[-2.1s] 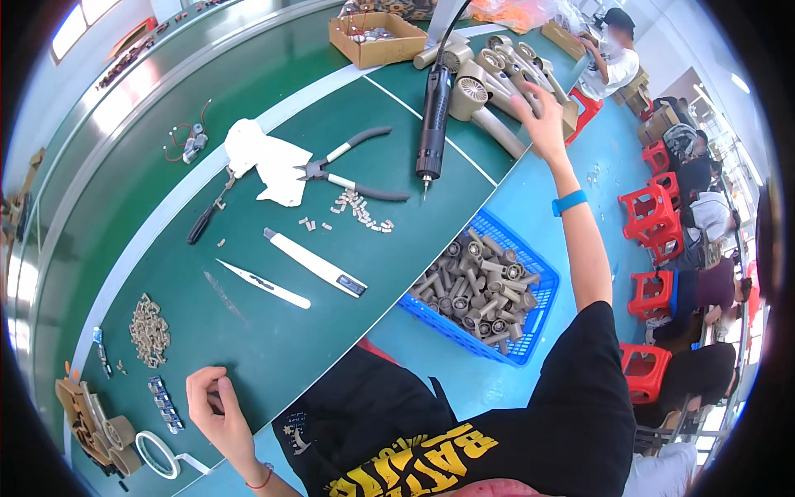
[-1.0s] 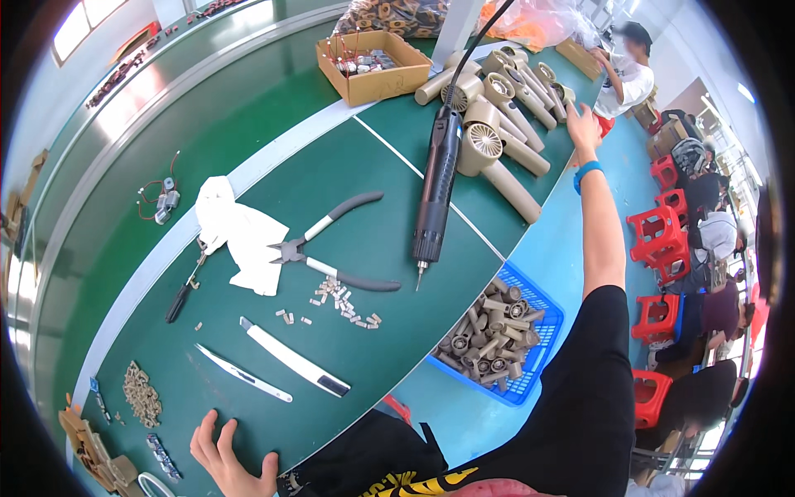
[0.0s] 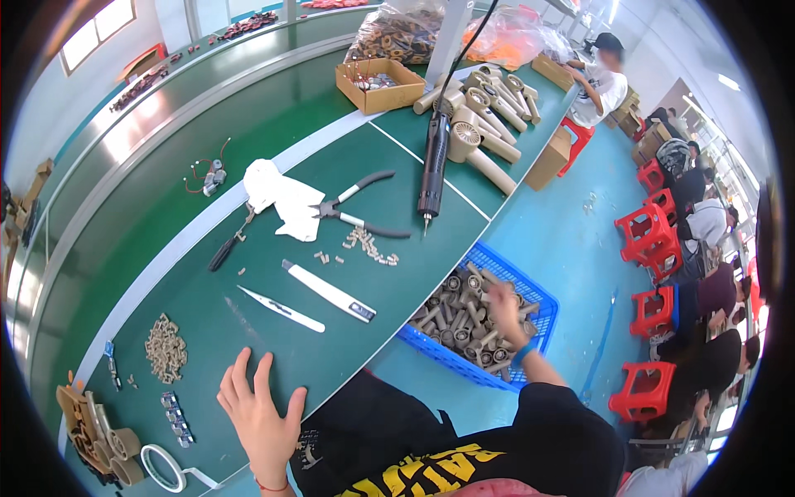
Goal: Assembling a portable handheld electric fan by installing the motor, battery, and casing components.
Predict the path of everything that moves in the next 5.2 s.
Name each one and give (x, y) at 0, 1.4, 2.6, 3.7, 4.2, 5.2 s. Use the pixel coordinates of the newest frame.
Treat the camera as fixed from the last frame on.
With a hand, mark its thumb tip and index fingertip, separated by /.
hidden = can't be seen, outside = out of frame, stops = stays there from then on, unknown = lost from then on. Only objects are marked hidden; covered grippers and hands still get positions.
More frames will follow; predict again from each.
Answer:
beige handheld fan body: hidden hidden (368, 385) (267, 484) outside outside
left hand: (300, 397)/(269, 362) (310, 411)/(263, 359) (379, 436)/(341, 408) outside outside (227, 438)/(219, 431)
right hand: (496, 291)/(496, 288) (468, 346)/(466, 334) (429, 376)/(416, 350) (307, 459)/(258, 443) (264, 490)/outside outside

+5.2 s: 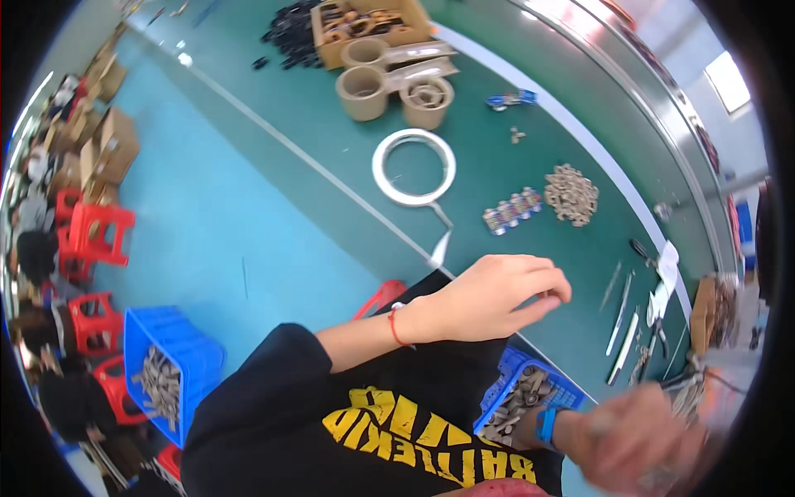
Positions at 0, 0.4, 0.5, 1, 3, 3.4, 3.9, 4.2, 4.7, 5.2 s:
beige handheld fan body: (646, 454) (623, 471) (663, 308) (591, 285) (555, 296) (528, 354) (512, 379) (516, 367) (499, 385) (497, 391)
black electric screwdriver: (677, 371) (677, 371) (677, 371) (677, 371) (677, 371) (677, 371) (676, 379) (671, 395) (618, 410) (604, 417)
beige fan handle cover with display window: hidden hidden (642, 342) (569, 319) (556, 335) (558, 377) (515, 375) hidden hidden hidden
left hand: (552, 305)/(561, 297) (535, 309)/(546, 304) (530, 304)/(545, 297) (552, 292)/(575, 240) (556, 313)/(564, 229) (504, 400)/(551, 333) (527, 387)/(540, 373) (539, 395)/(531, 382) (516, 418)/(511, 399) (509, 421)/(503, 398)
right hand: (703, 422)/(662, 434) outside/(666, 474) (664, 365)/(631, 320) (588, 297)/(564, 269) (557, 330)/(537, 303) (547, 394)/(558, 360) (673, 369)/(683, 387) (682, 387)/(681, 381) (676, 421)/(665, 424) (663, 437)/(653, 436)

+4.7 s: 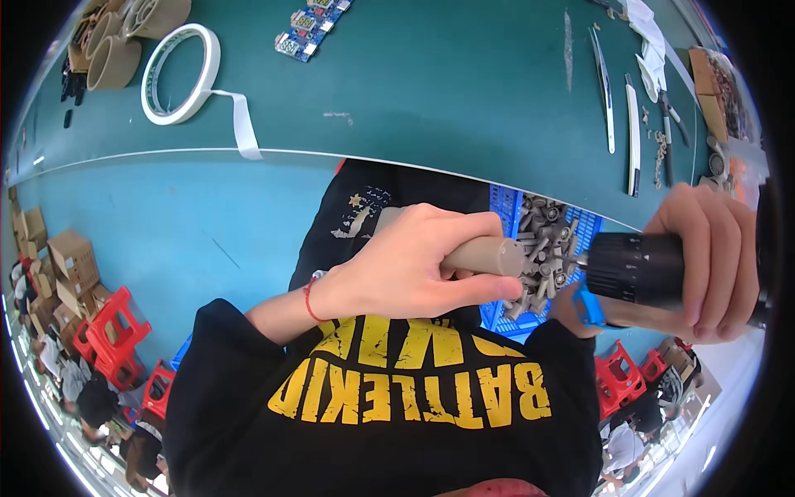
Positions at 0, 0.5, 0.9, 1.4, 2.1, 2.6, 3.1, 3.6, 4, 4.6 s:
beige handheld fan body: (460, 252) (462, 261) (474, 261) (483, 260) (488, 248) (470, 232) (482, 220) (495, 229) (498, 238) (478, 220)
black electric screwdriver: (665, 273) (644, 281) (649, 280) (655, 273) (659, 254) (686, 156) (711, 196) (703, 229) (697, 245) (691, 137)
beige fan handle cover with display window: hidden hidden hidden hidden hidden (494, 185) (517, 174) (512, 170) (507, 166) (501, 161)
left hand: (503, 295)/(488, 264) (496, 300)/(477, 266) (504, 296)/(483, 269) (509, 293)/(486, 270) (519, 281)/(486, 265) (502, 87)/(532, 113) (535, 81)/(549, 102) (538, 273)/(526, 226) (528, 271)/(522, 219) (515, 62)/(539, 102)
right hand: (756, 302)/(740, 300) (739, 327)/(725, 318) (755, 276)/(740, 284) (752, 298)/(730, 320) (759, 272)/(747, 294) (758, 225)/(742, 145) unknown

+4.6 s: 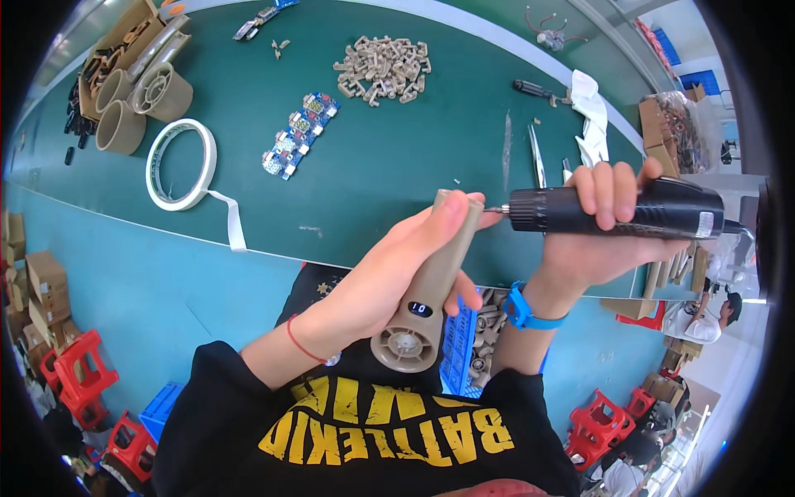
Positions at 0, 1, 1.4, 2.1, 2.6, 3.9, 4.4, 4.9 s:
beige handheld fan body: (420, 308) (432, 304) (441, 338) (424, 250) (395, 222) (389, 209) stops
black electric screwdriver: (615, 209) (656, 197) (653, 234) stops
beige fan handle cover with display window: (439, 261) (448, 244) (458, 285) (509, 227) (563, 224) (547, 236) (552, 259) (551, 255)
left hand: (446, 186)/(477, 203) (480, 198)/(490, 235) (485, 225)/(503, 261) (415, 309)/(409, 213) (340, 231)/(362, 184) (333, 219)/(357, 178) stops
right hand: (692, 240)/(658, 163) (655, 189)/(665, 194) (485, 255)/(482, 190) (514, 224)/(537, 183) (573, 253)/(568, 254) (542, 232)/(527, 196) (537, 265)/(524, 233) (542, 264)/(518, 230)

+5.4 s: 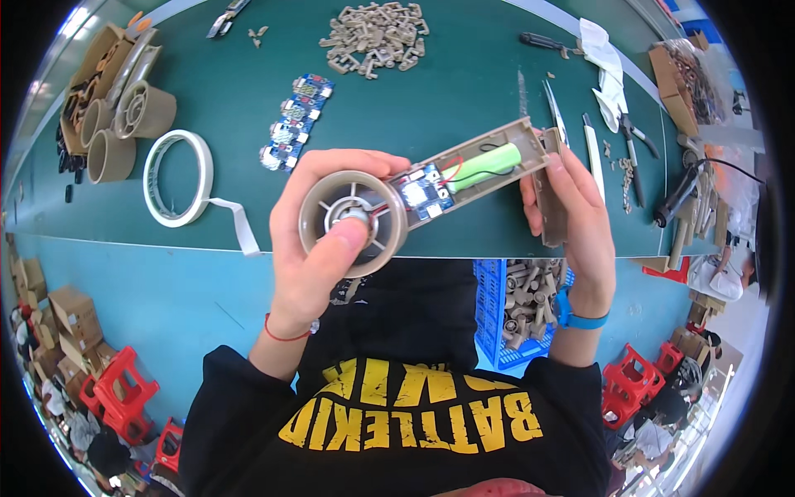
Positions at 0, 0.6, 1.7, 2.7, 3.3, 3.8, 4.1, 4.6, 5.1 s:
beige handheld fan body: (412, 199) (414, 226) (413, 232) (441, 212) (448, 212) (471, 216) (468, 215) (462, 215) (477, 217)
black electric screwdriver: (679, 194) (679, 194) (679, 194) (679, 184) (688, 233) (631, 216) (633, 212) (639, 275) (651, 180)
beige fan handle cover with display window: (553, 189) (550, 216) (562, 138) (498, 83) stops
left hand: (358, 223)/(372, 165) (367, 235)/(392, 183) (373, 236)/(397, 198) (415, 230)/(426, 192) (423, 233)/(440, 192) (446, 230)/(457, 193) (443, 225)/(453, 187) (447, 225)/(454, 188) (445, 228)/(458, 194)
right hand: (551, 155)/(522, 136) (533, 253)/(526, 182) (544, 144)/(550, 101) (668, 174)/(693, 174) (755, 234)/(735, 170) unknown

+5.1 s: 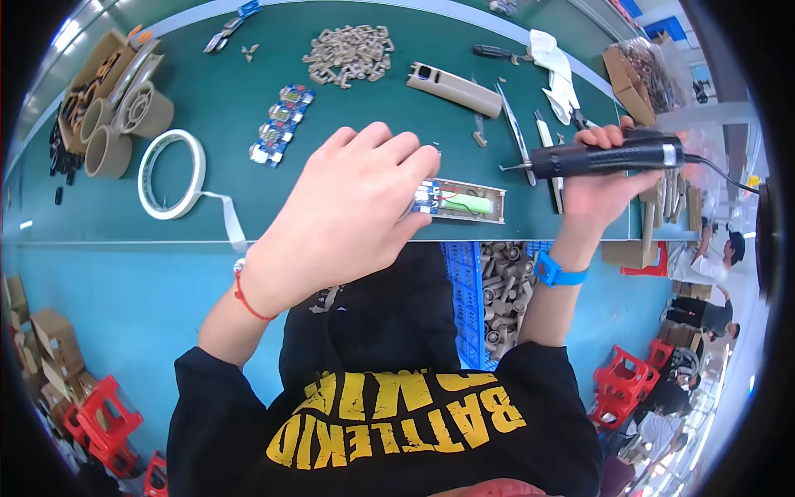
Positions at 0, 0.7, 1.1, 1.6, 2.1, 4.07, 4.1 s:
beige handheld fan body: (440, 199) (444, 195) (426, 205) (424, 202) (421, 200) (426, 205) (427, 203)
black electric screwdriver: (602, 157) (570, 140) (585, 176) stops
left hand: (413, 213)/(421, 178) (408, 211)/(422, 179) (399, 216)/(406, 177) (407, 221)/(400, 180) (397, 219)/(409, 182) (410, 215)/(415, 188) (409, 215)/(415, 187)
right hand: (670, 169)/(627, 121) (574, 129)/(595, 133) (449, 224)/(449, 187) (447, 212)/(448, 182) (444, 214)/(445, 182) (444, 222)/(444, 185) (444, 221)/(445, 184)

